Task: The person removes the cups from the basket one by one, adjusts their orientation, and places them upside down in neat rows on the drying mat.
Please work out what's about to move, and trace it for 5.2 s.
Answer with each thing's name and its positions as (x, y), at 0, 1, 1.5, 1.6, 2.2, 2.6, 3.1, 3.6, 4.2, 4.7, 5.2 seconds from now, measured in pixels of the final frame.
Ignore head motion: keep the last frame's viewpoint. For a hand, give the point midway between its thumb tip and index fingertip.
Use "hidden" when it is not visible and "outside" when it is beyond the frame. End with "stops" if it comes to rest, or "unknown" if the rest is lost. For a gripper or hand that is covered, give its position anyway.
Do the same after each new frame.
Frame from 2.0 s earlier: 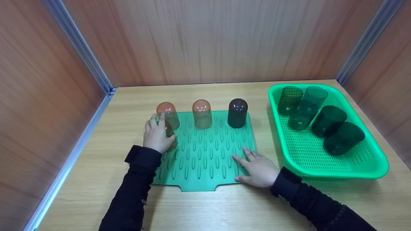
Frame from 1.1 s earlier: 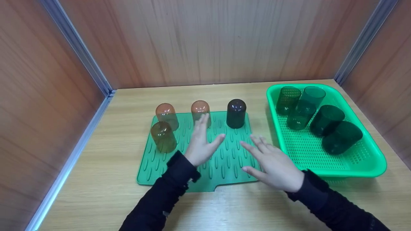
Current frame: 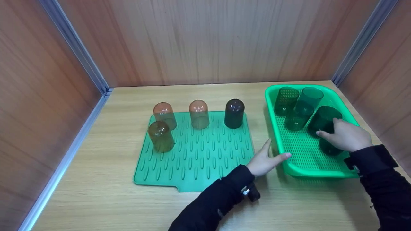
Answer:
dark smoky plastic cup: (335, 141) (333, 140) (324, 139) (320, 135) (292, 117) (276, 119) (274, 121) (259, 127) (236, 133) (224, 133) (203, 131)
left hand: (276, 145) (285, 145) (285, 143) (284, 143) (282, 142) (278, 143) (265, 137) (230, 120) (228, 121) (221, 122) (207, 122)
right hand: (321, 125) (326, 137) (321, 136) (321, 132) (295, 116) (281, 117) (278, 119) (263, 126) (241, 136) (235, 146) (233, 162)

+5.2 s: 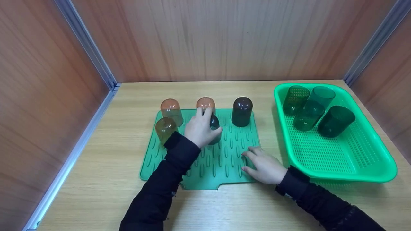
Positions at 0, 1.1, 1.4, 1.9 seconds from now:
left hand: (214, 120) (214, 123) (216, 118) (238, 117)
right hand: (239, 161) (237, 165) (237, 161) (252, 138)

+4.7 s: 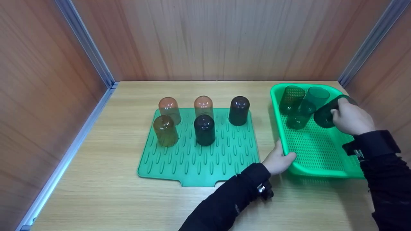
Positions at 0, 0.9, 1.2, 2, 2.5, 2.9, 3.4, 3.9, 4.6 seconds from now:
dark smoky plastic cup: (333, 112) (299, 104) (284, 113) (255, 122) (252, 122) (247, 119) (246, 128) stops
left hand: (288, 143) (270, 132) (254, 120) (242, 112) (244, 110) (245, 110) (247, 120) stops
right hand: (331, 109) (305, 109) (290, 117) (261, 128) (255, 138) (246, 152) (242, 171) unknown

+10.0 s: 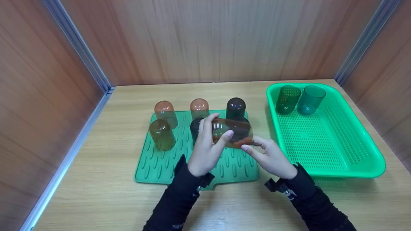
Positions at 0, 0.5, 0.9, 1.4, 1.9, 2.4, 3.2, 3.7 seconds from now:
amber translucent plastic cup: (232, 133) (191, 150) (162, 159) (158, 158) stops
left hand: (223, 122) (192, 139) (167, 148) (163, 149) (164, 148) (175, 136) (244, 143) (271, 154)
right hand: (237, 146) (235, 162) (235, 169) (234, 174) (235, 174) (234, 169) (273, 122) (290, 102)

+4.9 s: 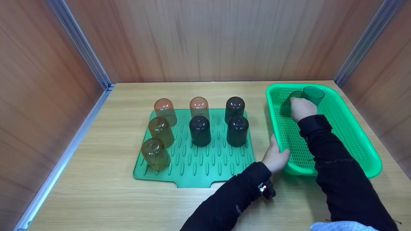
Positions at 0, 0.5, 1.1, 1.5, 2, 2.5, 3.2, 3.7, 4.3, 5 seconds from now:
amber translucent plastic cup: (290, 104) (289, 107) (284, 100) (273, 106) (263, 116) (244, 124) (232, 127) (202, 148) (199, 155) (200, 155)
left hand: (278, 140) (278, 140) (279, 140) (277, 141) (247, 126) (230, 114) (230, 120) (207, 139) (207, 144) (209, 141)
right hand: (291, 107) (289, 105) (288, 103) (283, 111) (274, 123) (256, 133) (243, 141) (236, 155) (232, 168) (232, 170)

